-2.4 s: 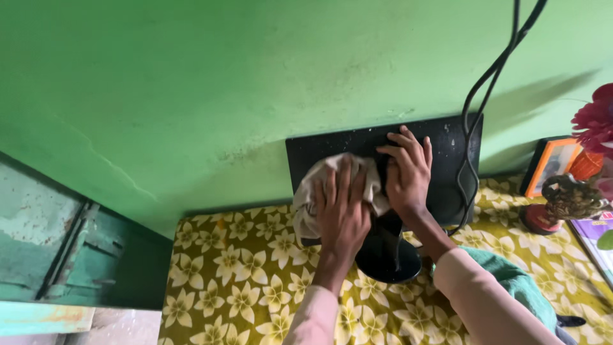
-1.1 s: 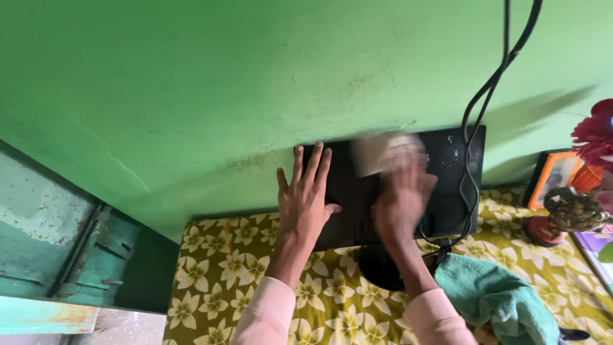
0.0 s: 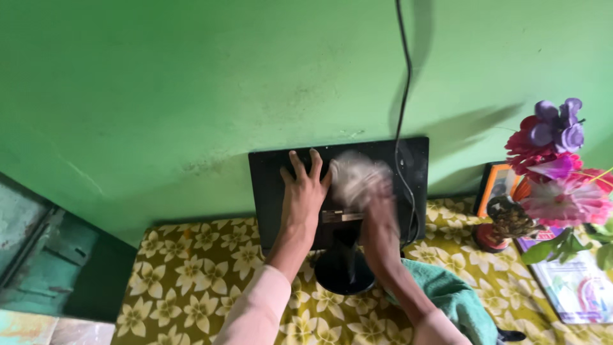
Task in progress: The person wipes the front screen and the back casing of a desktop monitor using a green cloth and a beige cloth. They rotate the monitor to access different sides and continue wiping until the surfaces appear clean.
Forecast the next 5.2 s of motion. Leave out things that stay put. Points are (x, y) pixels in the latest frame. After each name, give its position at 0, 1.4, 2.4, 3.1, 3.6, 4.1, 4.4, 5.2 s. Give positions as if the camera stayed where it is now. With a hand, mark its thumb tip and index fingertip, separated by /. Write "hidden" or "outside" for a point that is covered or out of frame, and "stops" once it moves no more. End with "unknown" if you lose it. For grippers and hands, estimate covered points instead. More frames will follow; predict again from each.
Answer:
beige cloth: (359, 180) (418, 170) (394, 224) (391, 232) (401, 158) (405, 155) (401, 166) (407, 165)
left hand: (304, 190)/(332, 153) (353, 203)/(383, 155) (362, 238)/(351, 237) (331, 251)/(362, 196) (373, 258)/(360, 199) (364, 261)/(361, 199) stops
right hand: (376, 213)/(371, 188) (419, 180)/(415, 157) (397, 243)/(391, 222) (409, 237)/(425, 223) (402, 163)/(409, 140) (408, 169)/(410, 143) (405, 189)/(400, 153) (417, 200)/(407, 158)

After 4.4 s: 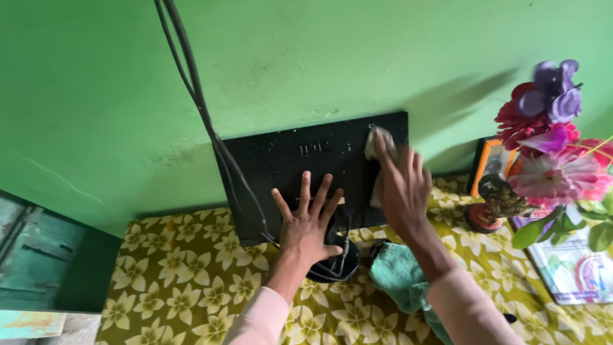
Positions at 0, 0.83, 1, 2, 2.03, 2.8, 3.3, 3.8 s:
beige cloth: (378, 150) (387, 149) (383, 158) (382, 159) (384, 154) (372, 132) (388, 131) (390, 185)
left hand: (342, 250)/(338, 186) (342, 252)/(340, 184) (342, 252)/(341, 184) (342, 256)/(339, 187) (342, 256)/(339, 187) (346, 256)/(338, 191) (320, 203)/(308, 149) (334, 206)/(308, 147)
right hand: (384, 175)/(376, 136) (399, 186)/(386, 142) (399, 179)/(385, 140) (396, 184)/(385, 144) (396, 184)/(385, 143) (383, 165)/(370, 134) (391, 155)/(388, 116) (377, 192)/(400, 167)

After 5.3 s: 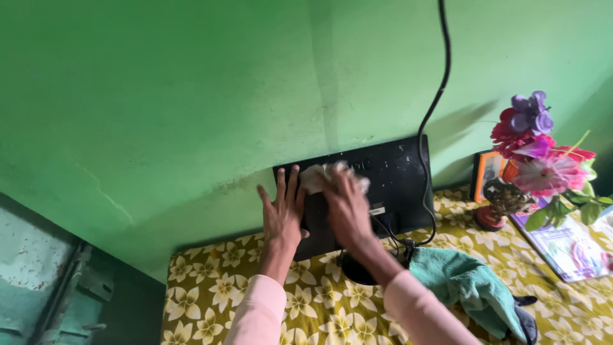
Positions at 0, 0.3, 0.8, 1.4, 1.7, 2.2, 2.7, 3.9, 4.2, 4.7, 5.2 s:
black desktop monitor: (356, 196) (356, 196) (370, 207) (372, 231) (380, 229) (377, 233) (381, 230) (376, 228) (368, 203) stops
beige cloth: (330, 179) (413, 151) (301, 183) (419, 169) (364, 208) (425, 168) (358, 231) (381, 206) (392, 188) (332, 184) (360, 176)
left hand: (306, 236)/(300, 181) (307, 233)/(301, 176) (314, 199)/(308, 182) (320, 237)/(310, 220) (321, 243)/(312, 224) (326, 252)/(317, 231) (322, 259)/(315, 235) (302, 231)/(294, 220) (306, 208)/(292, 197) (290, 201)/(285, 185) (299, 197)/(284, 186)
right hand: (338, 199)/(328, 168) (415, 178)/(414, 147) (316, 203)/(304, 177) (427, 170)/(428, 167) (330, 215)/(342, 207) (432, 170)/(434, 165) (331, 246)/(325, 235) (374, 204)/(376, 178) (383, 186)/(387, 160) (327, 205)/(303, 190) (346, 182)/(342, 160)

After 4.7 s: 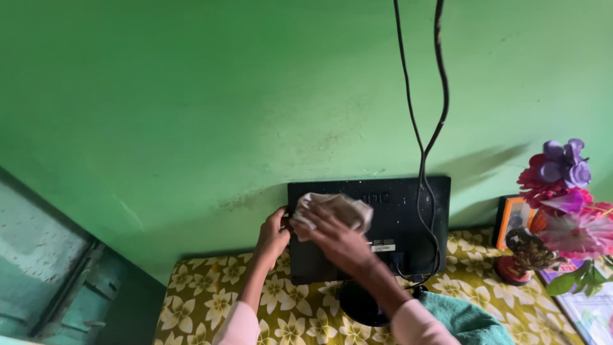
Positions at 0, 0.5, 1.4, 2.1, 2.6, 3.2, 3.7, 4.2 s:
beige cloth: (333, 213) (363, 207) (295, 217) (286, 195) (292, 272) (287, 171) (355, 185) (394, 241)
left hand: (291, 224)/(289, 207) (300, 221)/(288, 208) (262, 228)/(257, 211) (280, 209)/(276, 199) (289, 288)/(289, 276) (285, 194)/(282, 184) (331, 214)/(329, 186) (368, 223)/(372, 195)
right hand: (326, 233)/(303, 215) (349, 211)/(346, 189) (292, 233)/(286, 213) (316, 223)/(311, 201) (316, 223)/(311, 201) (321, 221)/(318, 202) (350, 215)/(348, 194) (406, 255)/(405, 248)

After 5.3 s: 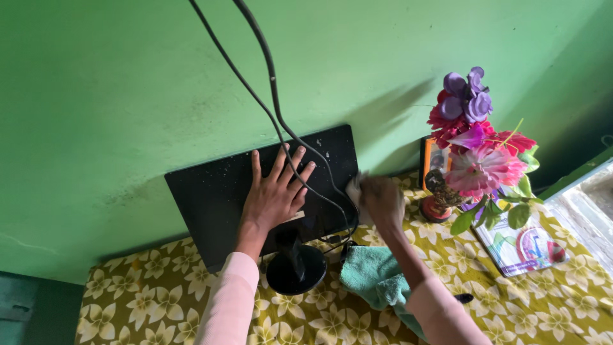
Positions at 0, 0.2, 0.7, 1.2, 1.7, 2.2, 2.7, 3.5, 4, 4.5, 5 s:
beige cloth: (358, 195) (357, 195) (284, 165) (264, 219) (256, 170) (193, 197) (176, 198) (240, 195) (211, 206) (174, 226) (187, 231)
left hand: (304, 188)/(312, 161) (305, 188)/(312, 161) (277, 198)/(267, 174) (206, 233)/(189, 208) (222, 232)/(196, 183) (214, 230)/(192, 184) (220, 234)/(193, 189) (217, 242)/(190, 192) (192, 247)/(187, 191) (184, 237)/(188, 199) (182, 232)/(179, 189)
right hand: (367, 182)/(362, 182) (366, 191)/(364, 191) (317, 172)/(311, 159) (346, 182)/(354, 170) (324, 188)/(306, 155) (240, 220)/(224, 196) (250, 210)/(222, 185) (289, 180)/(291, 155) (270, 208)/(263, 172) (216, 239)/(201, 202) (224, 237)/(216, 211)

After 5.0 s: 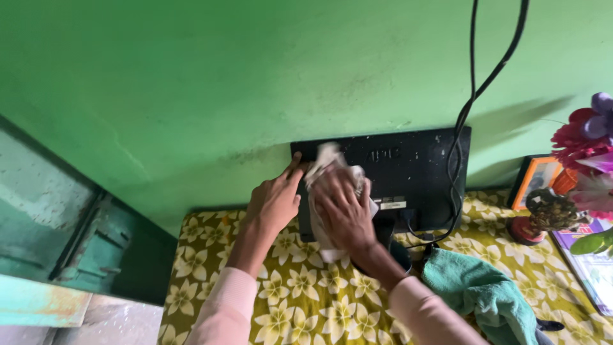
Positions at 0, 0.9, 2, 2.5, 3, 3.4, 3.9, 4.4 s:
beige cloth: (336, 192) (497, 334) outside stops
green cloth with dark trim: (482, 292) (482, 292) (519, 294) (535, 261) (580, 318) (566, 305) (523, 295) (500, 303)
left hand: (295, 196)/(302, 156) (414, 243)/(421, 240) (533, 270)/(549, 262) (550, 293)/(508, 272) outside/(588, 291) outside (576, 257)/(582, 215) outside
right hand: (322, 210)/(320, 184) (456, 265)/(453, 259) outside/(603, 274) outside outside outside outside (589, 308)/(605, 313)

